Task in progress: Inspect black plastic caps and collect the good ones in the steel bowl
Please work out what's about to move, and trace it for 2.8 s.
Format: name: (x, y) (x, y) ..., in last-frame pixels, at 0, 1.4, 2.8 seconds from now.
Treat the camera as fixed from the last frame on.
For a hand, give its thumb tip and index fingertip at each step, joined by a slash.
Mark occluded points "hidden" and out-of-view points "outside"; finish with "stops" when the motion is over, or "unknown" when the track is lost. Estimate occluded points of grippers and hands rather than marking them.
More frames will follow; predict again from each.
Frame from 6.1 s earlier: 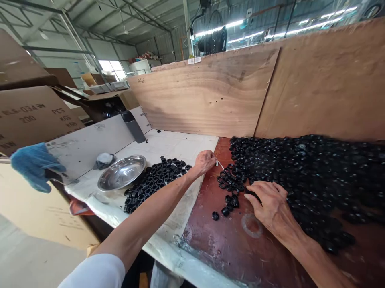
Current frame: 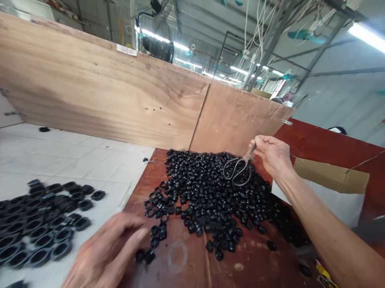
black-handled scissors: (241, 168) (171, 194) (103, 272)
black plastic cap: (146, 160) (141, 165) (39, 219)
left hand: (145, 233)/(145, 225) (146, 163)/(146, 162) (34, 224)/(44, 201)
right hand: (255, 138)/(255, 139) (164, 200)/(171, 193) (123, 285)/outside

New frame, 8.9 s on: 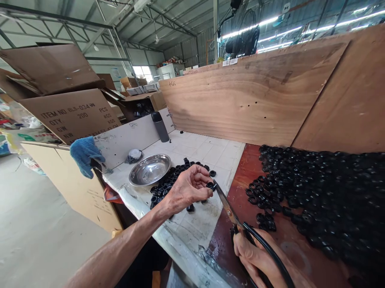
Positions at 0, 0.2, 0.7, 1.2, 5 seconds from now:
black-handled scissors: (242, 229) (241, 230) (274, 217) (289, 216) hidden
black plastic cap: (211, 186) (212, 186) (223, 200) hidden hidden
left hand: (213, 195)/(207, 176) (212, 194)/(207, 175) (225, 210)/(222, 187) (258, 222)/(258, 214) unknown
right hand: (233, 234)/(241, 258) (233, 236)/(239, 260) (251, 209)/(258, 228) (264, 212)/(266, 224) unknown

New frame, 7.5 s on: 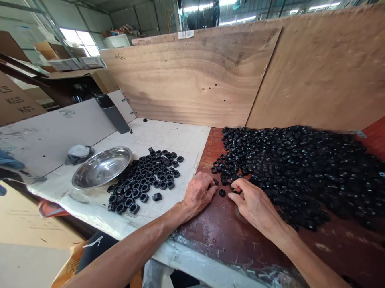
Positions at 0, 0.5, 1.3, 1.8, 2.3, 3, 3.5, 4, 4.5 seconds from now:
black plastic cap: (215, 182) (219, 184) (223, 185) (224, 187) (223, 186) (221, 184) (222, 187) (222, 186) (224, 195)
black plastic cap: hidden (232, 184) (227, 185) (228, 187) (227, 186) (226, 185) (226, 187) (227, 186) (227, 195)
left hand: (214, 187)/(213, 188) (218, 189)/(223, 178) (226, 192)/(223, 182) (226, 193)/(225, 185) (225, 191)/(223, 184) (224, 189)/(223, 183) (226, 191)/(224, 184) (226, 191)/(225, 184) (220, 198)/(224, 190)
right hand: (233, 194)/(233, 191) (230, 185)/(230, 179) (230, 189)/(229, 182) (231, 192)/(230, 191) (229, 190)/(230, 195) (227, 191)/(232, 198) (229, 190)/(230, 192) (229, 190)/(228, 188) (228, 186)/(230, 196)

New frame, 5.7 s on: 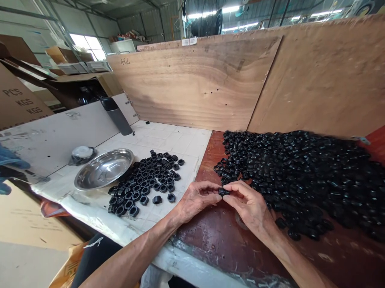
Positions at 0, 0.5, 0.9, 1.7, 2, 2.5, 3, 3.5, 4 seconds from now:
black plastic cap: (221, 191) (222, 190) (223, 194) (222, 191) (222, 193) (221, 193) (202, 211) (179, 191) (179, 191)
left hand: (224, 198)/(225, 192) (225, 197)/(225, 189) (226, 198)/(225, 191) (226, 196)/(224, 190) (226, 197)/(225, 190) (222, 198)/(223, 191) (202, 213)/(211, 208) (207, 186)/(214, 183) (230, 192)/(230, 191)
right hand: (226, 195)/(224, 190) (227, 194)/(228, 188) (229, 194)/(228, 201) (229, 195)/(229, 196) (228, 193)/(228, 199) (225, 194)/(226, 197) (218, 203)/(222, 222) (238, 198)/(222, 191) (245, 180)/(241, 178)

